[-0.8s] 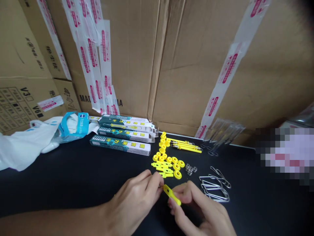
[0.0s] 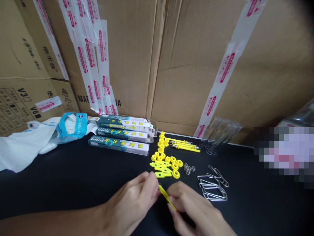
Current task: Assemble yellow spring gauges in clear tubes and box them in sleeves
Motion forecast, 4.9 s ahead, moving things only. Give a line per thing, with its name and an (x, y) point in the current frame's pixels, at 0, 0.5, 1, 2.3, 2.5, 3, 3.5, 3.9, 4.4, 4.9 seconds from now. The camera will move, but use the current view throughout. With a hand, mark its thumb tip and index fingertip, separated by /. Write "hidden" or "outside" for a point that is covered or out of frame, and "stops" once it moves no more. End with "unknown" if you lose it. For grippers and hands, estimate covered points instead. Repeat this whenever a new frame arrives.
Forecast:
yellow rod with spring and end cap: hidden (140, 185) (143, 185) (145, 191) (146, 193) (141, 187) (137, 186) stops
flat yellow threaded spring connector: (166, 196) (171, 191) (172, 187) (176, 188) (179, 184) (176, 194) (172, 188) (170, 183) (169, 180) (169, 180)
left hand: (151, 187)/(153, 199) (155, 183)/(156, 191) (155, 182)/(160, 193) (161, 187)/(165, 188) (164, 189)/(166, 189) (164, 189)/(166, 193) (161, 184)/(162, 194) (160, 182)/(160, 191) (157, 182)/(158, 191) (156, 182)/(159, 190)
right hand: (176, 206)/(177, 226) (169, 191)/(165, 184) (177, 183)/(167, 187) (172, 190)/(166, 185) (175, 186)/(172, 186) (175, 200)/(171, 194) (180, 192)/(170, 180) (183, 184)/(173, 172) (200, 166)/(192, 160) (192, 168)/(188, 167)

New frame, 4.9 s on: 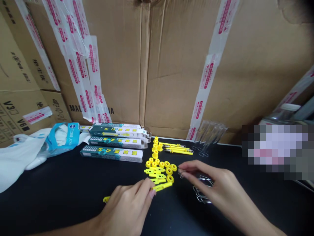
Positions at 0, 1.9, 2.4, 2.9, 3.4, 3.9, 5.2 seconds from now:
yellow rod with spring and end cap: (129, 195) (131, 201) (131, 200) (130, 199) (129, 196) (130, 197) (146, 189)
flat yellow threaded spring connector: (162, 187) (166, 202) (165, 200) (163, 193) (161, 188) (163, 188) (175, 176)
clear graduated tube: hidden (219, 137) (238, 141) (212, 157) (201, 169) (195, 172) (180, 173)
left hand: (150, 190)/(153, 198) (161, 203)/(156, 209) (158, 200)/(155, 209) (152, 196)/(155, 202) (150, 191)/(153, 199) (152, 191)/(154, 198) (155, 191)/(149, 192)

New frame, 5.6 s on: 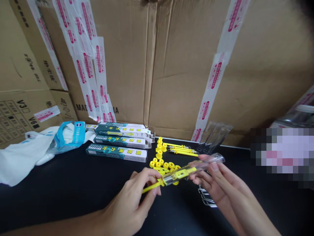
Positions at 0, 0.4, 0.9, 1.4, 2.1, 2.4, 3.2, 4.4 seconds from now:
yellow rod with spring and end cap: (153, 186) (156, 181) (159, 177) (169, 171) (176, 185) (174, 182) (167, 175) (171, 170)
flat yellow threaded spring connector: (184, 173) (188, 170) (191, 167) (196, 164) (205, 164) (205, 162) (213, 181) (208, 170)
clear graduated tube: (193, 170) (197, 167) (200, 164) (204, 162) (190, 176) (186, 175) (183, 176) (186, 171)
left hand: (157, 189)/(162, 183) (157, 181)/(163, 176) (143, 194)/(158, 180) (152, 186)/(170, 181) (167, 212)/(168, 186) (160, 202)/(167, 185) (147, 172)/(154, 162) (152, 173)/(159, 168)
right hand: (209, 162)/(198, 156) (213, 161)/(203, 154) (215, 159)/(205, 152) (216, 155)/(208, 152) (206, 163)/(194, 159) (200, 163)/(190, 160) (191, 181)/(190, 175) (197, 171)/(192, 169)

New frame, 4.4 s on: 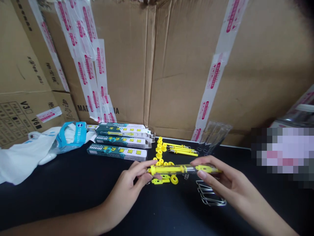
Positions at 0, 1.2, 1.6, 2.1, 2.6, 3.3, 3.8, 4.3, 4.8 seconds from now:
yellow rod with spring and end cap: (170, 170) (172, 177) (170, 180) (158, 183) (149, 197) (148, 190) (142, 179) (138, 177) (138, 180)
flat yellow threaded spring connector: (207, 169) (205, 172) (207, 178) (196, 186) (187, 200) (182, 196) (173, 177) (169, 171) (168, 177)
clear graduated tube: (184, 170) (184, 175) (184, 179) (173, 184) (164, 198) (162, 192) (157, 179) (153, 175) (153, 179)
yellow tube end cap: (164, 147) (164, 147) (164, 147) (164, 147) (164, 147) (164, 147) (164, 147) (176, 146) (184, 172)
left hand: (152, 173)/(158, 167) (154, 170)/(156, 178) (153, 174)/(148, 183) (151, 170)/(143, 184) (164, 207)/(155, 198) (162, 193)/(158, 189) (159, 181)/(153, 181) (153, 178)/(150, 176) (153, 185)/(148, 180)
right hand: (196, 170)/(191, 168) (194, 168)/(191, 173) (191, 176)/(192, 181) (179, 189)/(183, 184) (171, 208)/(172, 195) (171, 208)/(174, 183) (166, 149)/(167, 145) (175, 143)/(173, 140) (184, 172)/(180, 165)

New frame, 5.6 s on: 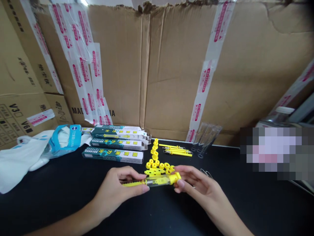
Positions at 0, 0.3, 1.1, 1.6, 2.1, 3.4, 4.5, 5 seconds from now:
flat yellow threaded spring connector: (163, 180) (164, 185) (165, 189) (166, 188) (167, 188) (162, 179) (165, 187) (165, 187)
clear graduated tube: (148, 183) (149, 187) (149, 190) (150, 189) (150, 189) (147, 183) (148, 189) (148, 188)
yellow tube end cap: (175, 178) (174, 183) (172, 188) (174, 188) (174, 188) (169, 178) (173, 187) (173, 187)
yellow ring nut: hidden hidden hidden hidden hidden (176, 177) (180, 186) (181, 188)
right hand: (178, 180)/(173, 169) (176, 184)/(173, 178) (172, 192)/(171, 183) (180, 170)/(175, 165) (164, 168)/(161, 164) (178, 176)/(170, 174) (181, 184)/(185, 203) (182, 187)/(181, 196)

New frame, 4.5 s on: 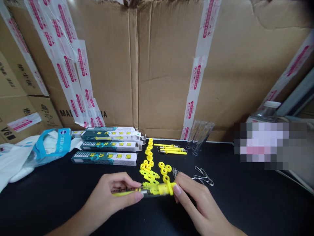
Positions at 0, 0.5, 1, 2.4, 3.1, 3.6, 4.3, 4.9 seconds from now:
yellow rod with spring and end cap: (126, 193) (126, 193) (129, 202) (126, 191) (126, 190) (128, 198) (126, 192) (127, 200)
flat yellow threaded spring connector: (158, 190) (159, 190) (164, 207) (157, 185) (157, 183) (160, 197) (157, 187) (160, 180)
clear graduated tube: (141, 193) (141, 192) (145, 205) (140, 188) (140, 187) (142, 198) (140, 190) (141, 191)
yellow tube end cap: (166, 189) (166, 190) (173, 208) (163, 183) (163, 181) (168, 197) (163, 185) (167, 176)
yellow ring nut: (174, 188) (175, 191) (183, 209) (170, 183) (170, 180) (174, 196) (170, 185) (173, 174)
left hand: (143, 195)/(138, 193) (144, 194)/(139, 191) (144, 208)/(139, 201) (142, 192)/(138, 189) (141, 189)/(138, 188) (145, 200)/(141, 195) (142, 192)/(139, 189) (127, 174)/(144, 185)
right hand: (174, 186)/(179, 205) (175, 189)/(175, 199) (175, 186)/(180, 206) (172, 183)/(170, 184) (172, 184)/(169, 184) (172, 185)/(181, 213) (169, 188)/(165, 183) (173, 175)/(168, 168)

